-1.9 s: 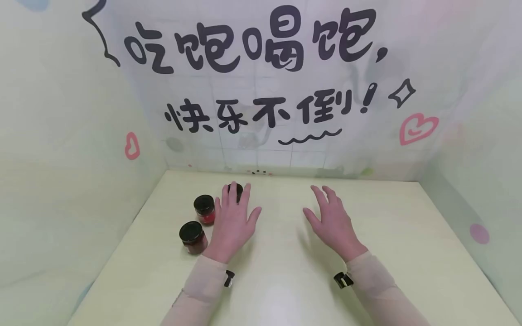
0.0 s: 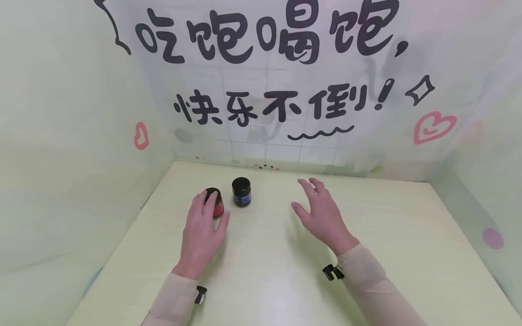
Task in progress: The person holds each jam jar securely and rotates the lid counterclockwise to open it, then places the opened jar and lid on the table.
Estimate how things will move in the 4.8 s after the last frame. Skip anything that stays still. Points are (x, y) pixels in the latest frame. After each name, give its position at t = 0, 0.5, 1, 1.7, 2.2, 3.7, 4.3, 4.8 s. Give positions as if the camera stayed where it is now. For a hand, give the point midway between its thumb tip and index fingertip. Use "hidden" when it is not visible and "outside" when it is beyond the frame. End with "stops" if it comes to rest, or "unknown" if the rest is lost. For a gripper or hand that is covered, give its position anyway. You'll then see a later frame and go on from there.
left hand: (216, 202) (207, 208) (195, 212) (192, 217) (193, 217) (195, 222) (198, 229) (200, 229)
right hand: (288, 191) (275, 191) (270, 187) (249, 190) (244, 191) (220, 199) (215, 202) (214, 202)

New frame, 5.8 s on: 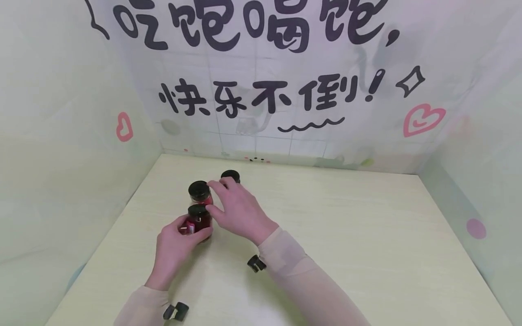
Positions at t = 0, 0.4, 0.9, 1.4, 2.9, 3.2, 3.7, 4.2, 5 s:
pink-labeled jar of dark red jam: (197, 226) (203, 226) (210, 229) (215, 229) (219, 234) stops
black jar lid with white lining: (198, 212) (205, 210) (212, 210) (218, 211) (225, 214) (227, 213) stops
left hand: (197, 220) (205, 222) (210, 223) (214, 223) (219, 229) stops
right hand: (201, 194) (203, 192) (206, 191) (210, 206) (214, 214) stops

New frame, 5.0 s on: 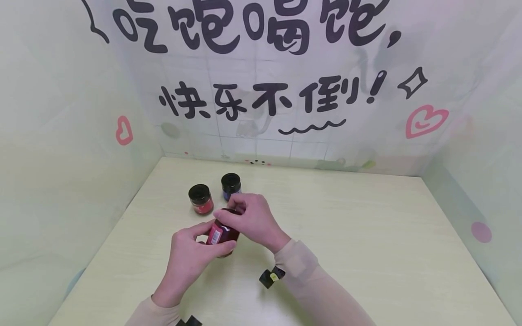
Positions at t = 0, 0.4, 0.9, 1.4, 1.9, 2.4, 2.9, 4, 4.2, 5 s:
pink-labeled jar of dark red jam: (223, 236) (224, 236) (224, 235) (224, 235) (225, 236) (226, 240) (229, 243) (234, 240) stops
black jar lid with white lining: (230, 215) (231, 214) (232, 213) (231, 214) (233, 214) (233, 217) (236, 219) (240, 221) stops
left hand: (222, 230) (223, 230) (224, 229) (224, 229) (225, 231) (227, 234) (229, 238) (235, 236) stops

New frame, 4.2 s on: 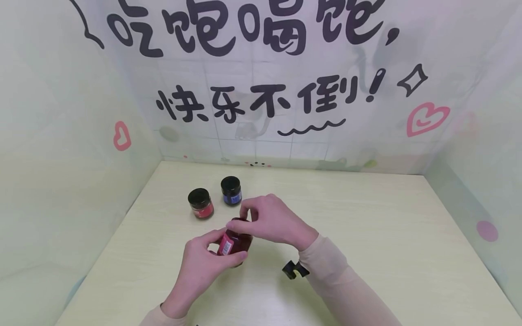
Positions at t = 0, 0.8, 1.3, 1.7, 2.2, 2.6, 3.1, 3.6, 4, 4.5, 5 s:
pink-labeled jar of dark red jam: (235, 244) (234, 247) (237, 247) (237, 246) (240, 246) (242, 246) (245, 245) (249, 244) (253, 240) (258, 231) (262, 218)
black jar lid with white lining: (240, 225) (241, 228) (244, 228) (245, 227) (248, 226) (250, 230) (255, 230) (260, 229) (265, 226) (272, 218) (291, 220)
left hand: (235, 241) (235, 244) (237, 244) (238, 244) (240, 243) (243, 243) (245, 243) (249, 240) (254, 239) (257, 232) (257, 216)
right hand: (230, 226) (229, 229) (231, 228) (231, 228) (234, 218) (239, 225) (242, 229) (245, 228) (250, 224) (260, 220) (279, 222)

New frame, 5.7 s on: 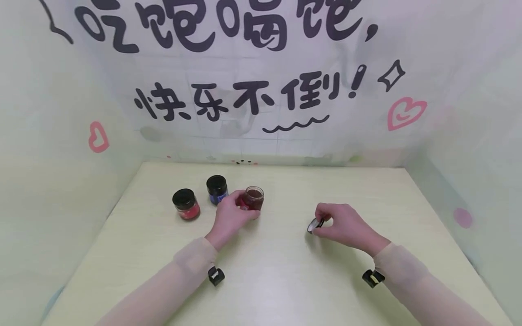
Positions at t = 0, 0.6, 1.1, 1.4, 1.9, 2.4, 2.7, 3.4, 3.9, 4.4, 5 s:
pink-labeled jar of dark red jam: (252, 200) (251, 192) (253, 187) (254, 186) (258, 183) stops
black jar lid with white lining: (315, 225) (356, 228) (388, 239) (397, 245) (404, 251) (406, 255) stops
left hand: (247, 203) (248, 195) (250, 189) (249, 188) (254, 185) (255, 185) (255, 185) (252, 187) (247, 197) (235, 204) (216, 202)
right hand: (309, 228) (350, 235) (377, 236) (388, 242) (394, 250) (396, 254) (397, 256) (393, 249) (378, 241) (362, 234) (352, 224)

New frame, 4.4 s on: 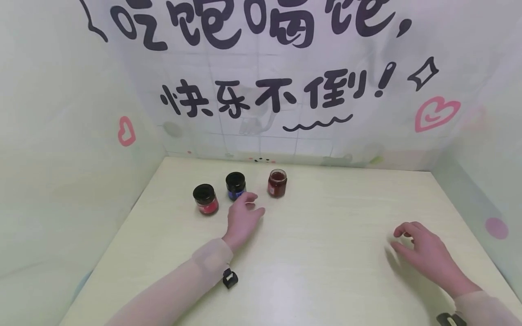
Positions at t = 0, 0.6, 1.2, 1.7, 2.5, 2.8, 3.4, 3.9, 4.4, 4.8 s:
blue-labeled jam jar with black lid: (237, 187) (237, 187) (236, 186) (237, 186) (242, 183) (246, 184) (254, 189) (262, 195) (270, 200) (273, 205)
left hand: (254, 202) (235, 199) (229, 192) (231, 187) (239, 183) (242, 184) (250, 189) (259, 196) (266, 201) (270, 207)
right hand: (385, 239) (374, 228) (362, 220) (358, 219) (349, 214) (342, 210) (325, 199) (311, 197) (303, 195) (297, 194)

